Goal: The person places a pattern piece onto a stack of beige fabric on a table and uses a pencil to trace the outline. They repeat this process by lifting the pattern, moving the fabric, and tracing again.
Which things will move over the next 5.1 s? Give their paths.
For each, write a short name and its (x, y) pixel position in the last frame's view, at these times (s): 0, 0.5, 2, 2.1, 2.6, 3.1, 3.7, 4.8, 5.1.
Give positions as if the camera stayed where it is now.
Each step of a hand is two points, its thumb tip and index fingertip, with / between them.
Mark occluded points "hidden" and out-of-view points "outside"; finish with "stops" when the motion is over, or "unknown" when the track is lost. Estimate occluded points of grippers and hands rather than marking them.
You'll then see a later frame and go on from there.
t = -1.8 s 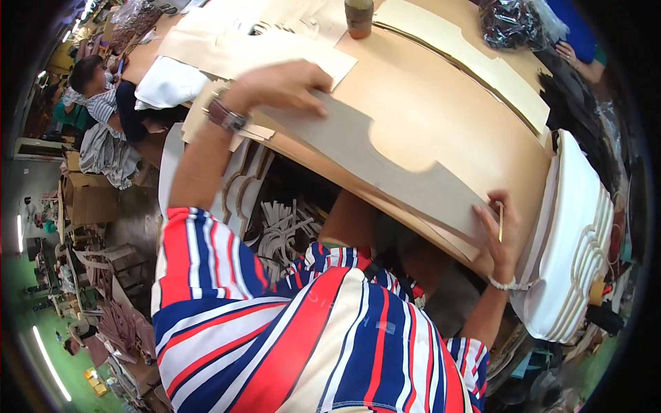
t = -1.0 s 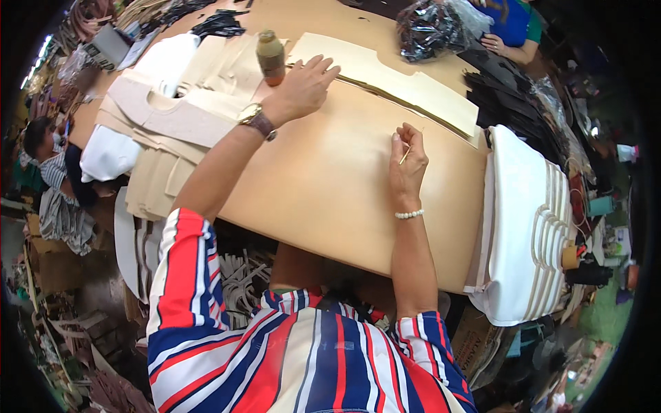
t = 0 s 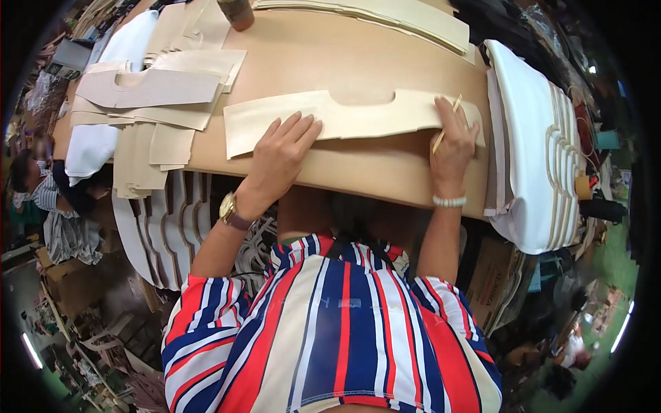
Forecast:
gray cardboard pattern piece: (134, 95) (134, 95) (345, 182) (347, 186) (342, 204) (319, 188) (347, 164) stops
beige notched fabric piece: (359, 121) (352, 161) (357, 181) stops
thin yellow pencil: (446, 125) (448, 190) (479, 209) (476, 218) (483, 249) (477, 217) (477, 192) (462, 191) (464, 187)
left hand: (297, 144)/(318, 121) (273, 165)/(297, 143) (234, 120)/(197, 104) (238, 126)/(204, 108) (238, 129)/(208, 111) (175, 141)/(169, 134) (228, 124)/(218, 111) stops
right hand: (444, 128)/(438, 100) (439, 194)/(439, 165) (451, 194)/(464, 169) (449, 206)/(462, 178) (457, 251)/(467, 216) (451, 200)/(467, 174) (458, 169)/(486, 155) stops

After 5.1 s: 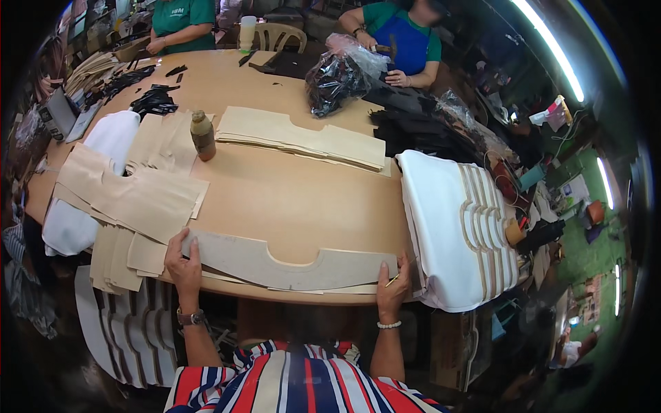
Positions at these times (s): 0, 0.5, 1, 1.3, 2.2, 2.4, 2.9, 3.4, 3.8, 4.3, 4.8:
gray cardboard pattern piece: (291, 276) (293, 277) (292, 277) (290, 276) (275, 272) (266, 270) (289, 273) stops
thin yellow pencil: (393, 280) (393, 281) (393, 282) (392, 283) (378, 283) (424, 306) (396, 308) (369, 293) (417, 290) (363, 292) (378, 294)
right hand: (384, 265)/(403, 251) (386, 265)/(403, 252) (385, 266)/(404, 253) (384, 266)/(402, 254) (362, 276)/(371, 261) (419, 284)/(435, 271) (391, 281)/(409, 266) (363, 277)/(370, 266) (407, 279)/(422, 266) (359, 279)/(361, 267) (375, 291)/(386, 278)

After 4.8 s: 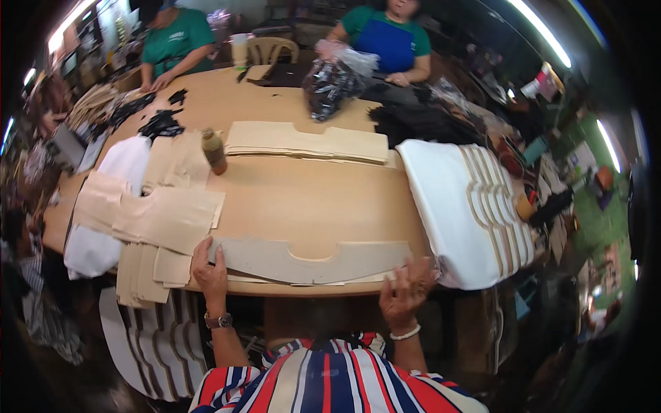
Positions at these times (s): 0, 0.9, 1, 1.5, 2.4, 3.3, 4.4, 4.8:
gray cardboard pattern piece: (312, 272) (311, 271) (314, 271) (298, 272) (313, 272) stops
thin yellow pencil: (396, 280) (425, 277) (425, 280) (421, 275) (378, 285) (433, 277) hidden hidden
right hand: (392, 277)/(401, 262) (409, 265)/(427, 243) (409, 268)/(425, 246) (408, 267)/(429, 244) (372, 268)/(375, 255) (421, 265)/(438, 247) unknown

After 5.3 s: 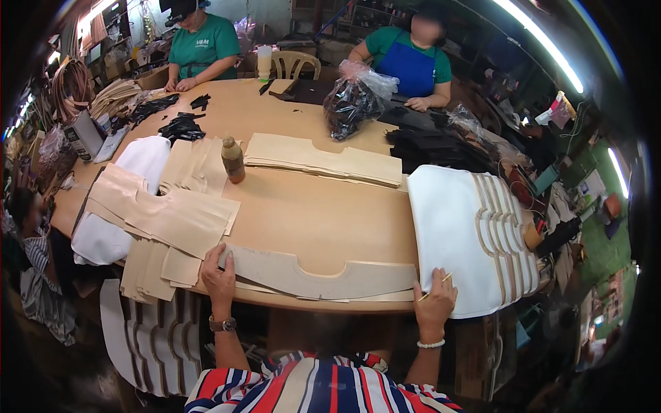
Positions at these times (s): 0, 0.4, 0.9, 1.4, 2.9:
thin yellow pencil: (433, 288) (405, 296) (370, 290) hidden (369, 290)
left hand: (228, 255)/(222, 245) (229, 253)/(223, 244) (228, 256)/(222, 246) (228, 255)/(223, 245) (254, 261)/(244, 248)
right hand: (416, 285)/(437, 270) (391, 281)/(412, 261) (353, 288)/(364, 271) unknown

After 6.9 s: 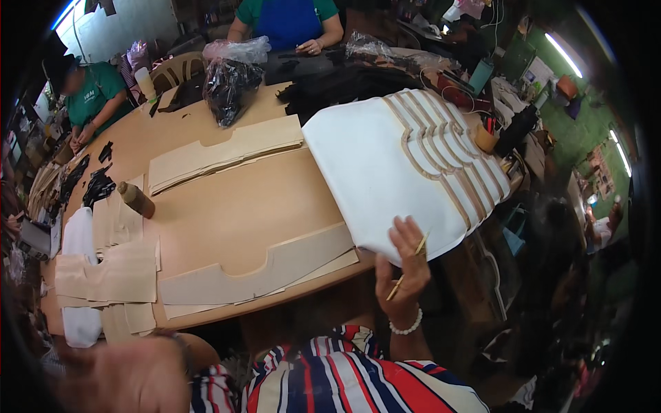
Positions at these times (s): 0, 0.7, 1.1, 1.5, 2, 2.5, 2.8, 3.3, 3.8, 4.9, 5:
gray cardboard pattern piece: (248, 287) (248, 287) (248, 287) (252, 284) (254, 284) (264, 280) (268, 280) (269, 281) (268, 280) (262, 282) (262, 282)
thin yellow pencil: (407, 268) (368, 277) (405, 276) (361, 303) (392, 262) (352, 261) (363, 258) (368, 258) (374, 250) (369, 254) (369, 253)
right hand: (377, 253)/(389, 231) (336, 275)/(345, 253) (379, 259)/(397, 233) (334, 287)/(359, 250) (359, 257)/(387, 227) (334, 256)/(355, 229) (345, 246)/(368, 223) (353, 244)/(368, 224) (350, 241)/(368, 220) stops

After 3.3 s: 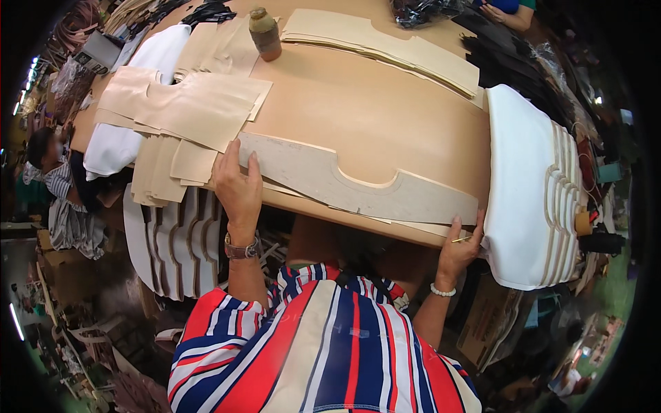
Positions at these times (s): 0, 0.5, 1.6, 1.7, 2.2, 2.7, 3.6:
right hand: (458, 218)/(481, 210) (456, 212)/(480, 205) (453, 213)/(479, 206) (453, 213)/(480, 206) (452, 214)/(476, 207) (453, 214)/(474, 207) (455, 214)/(462, 209)

